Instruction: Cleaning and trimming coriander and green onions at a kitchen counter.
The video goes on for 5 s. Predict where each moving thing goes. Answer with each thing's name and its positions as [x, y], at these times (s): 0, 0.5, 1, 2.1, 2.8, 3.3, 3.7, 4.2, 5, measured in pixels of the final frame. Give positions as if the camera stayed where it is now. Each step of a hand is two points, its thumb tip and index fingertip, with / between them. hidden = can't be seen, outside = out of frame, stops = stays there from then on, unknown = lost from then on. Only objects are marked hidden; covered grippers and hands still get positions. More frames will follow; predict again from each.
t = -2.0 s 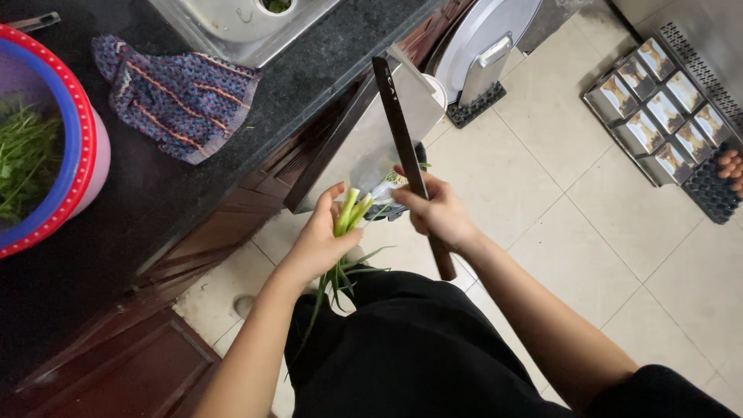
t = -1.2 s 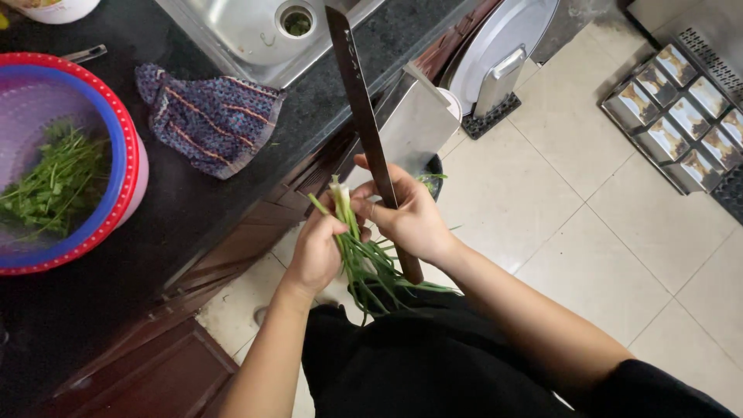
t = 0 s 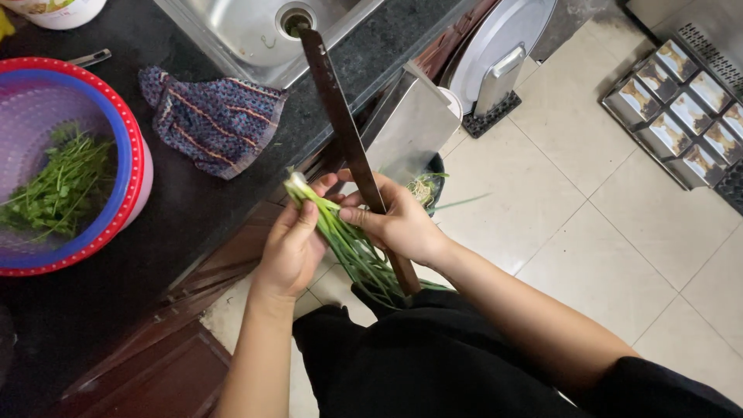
long knife with wooden handle: [358, 160] [368, 159] [387, 149] [440, 148] [483, 138] [481, 123] [455, 137] [435, 156] [437, 117]
bunch of green onions: [342, 236] [348, 238] [353, 250] [357, 245] [358, 237] [287, 251] [290, 256] [332, 266] [329, 263]
single green onion stalk: hidden hidden [347, 189] [410, 180] [433, 178] [441, 167] [410, 184] [403, 197] [403, 197]
left hand: [310, 203]/[323, 191] [345, 211]/[340, 193] [355, 214]/[348, 194] [380, 203]/[379, 192] [386, 182]/[379, 198] [282, 210]/[294, 203] [276, 225]/[291, 211] [348, 236]/[357, 226] [353, 243]/[355, 246]
right hand: [336, 213]/[340, 185] [352, 205]/[354, 171] [367, 194]/[375, 154] [411, 161]/[419, 167] [440, 153]/[450, 161] [451, 142]/[463, 133] [437, 154]/[448, 139] [417, 193]/[413, 174] [411, 169]/[414, 154]

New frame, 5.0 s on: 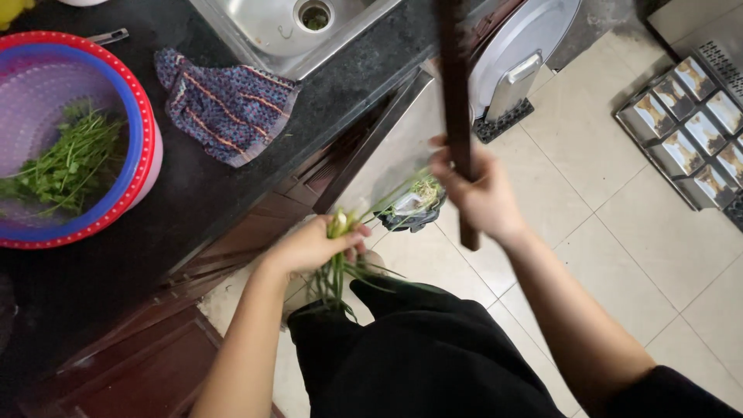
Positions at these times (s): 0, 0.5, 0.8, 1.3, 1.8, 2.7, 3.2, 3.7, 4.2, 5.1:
long knife with wooden handle: [457, 116] [524, 113] [516, 130] [367, 173] [75, 309] outside outside stops
bunch of green onions: [337, 258] [261, 247] [238, 248] [143, 316] outside outside outside outside outside outside
left hand: [361, 238]/[364, 242] [241, 212]/[254, 202] [192, 221]/[200, 202] [74, 312]/[74, 287] outside outside outside outside outside [1, 404]/[7, 407]
right hand: [426, 168]/[430, 153] [496, 146]/[505, 131] [484, 140]/[500, 133] [365, 197]/[379, 154] [125, 342]/[103, 294] [7, 288]/outside outside outside outside [144, 308]/[167, 299]

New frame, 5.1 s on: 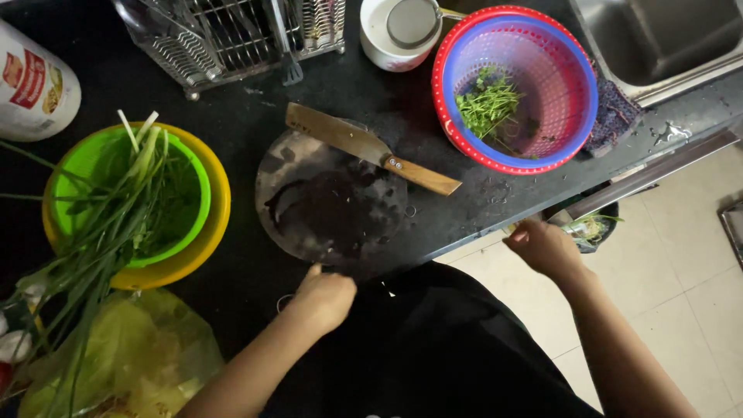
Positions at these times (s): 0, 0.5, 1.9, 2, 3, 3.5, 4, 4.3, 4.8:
bunch of green onions: [110, 215] [110, 215] [110, 215] [110, 215] [110, 215] [111, 191] [393, 180] [639, 170] outside
green plastic colander with herbs: [131, 195] [131, 195] [131, 195] [131, 195] [131, 195] [116, 190] [411, 184] [637, 179] outside
yellow plastic bowl: [137, 206] [137, 206] [137, 206] [137, 206] [137, 206] [129, 194] [412, 187] [635, 181] outside
left hand: [345, 292]/[340, 297] [307, 262]/[309, 256] [355, 274]/[347, 230] [360, 271]/[344, 261] [248, 246]/[252, 233] [191, 235]/[198, 223] unknown
right hand: [506, 244]/[515, 243] [439, 205]/[443, 199] [422, 215]/[418, 208] [428, 210]/[425, 205] [437, 193]/[428, 187] [483, 208]/[473, 195] [603, 212]/[613, 189] outside [737, 227]/outside

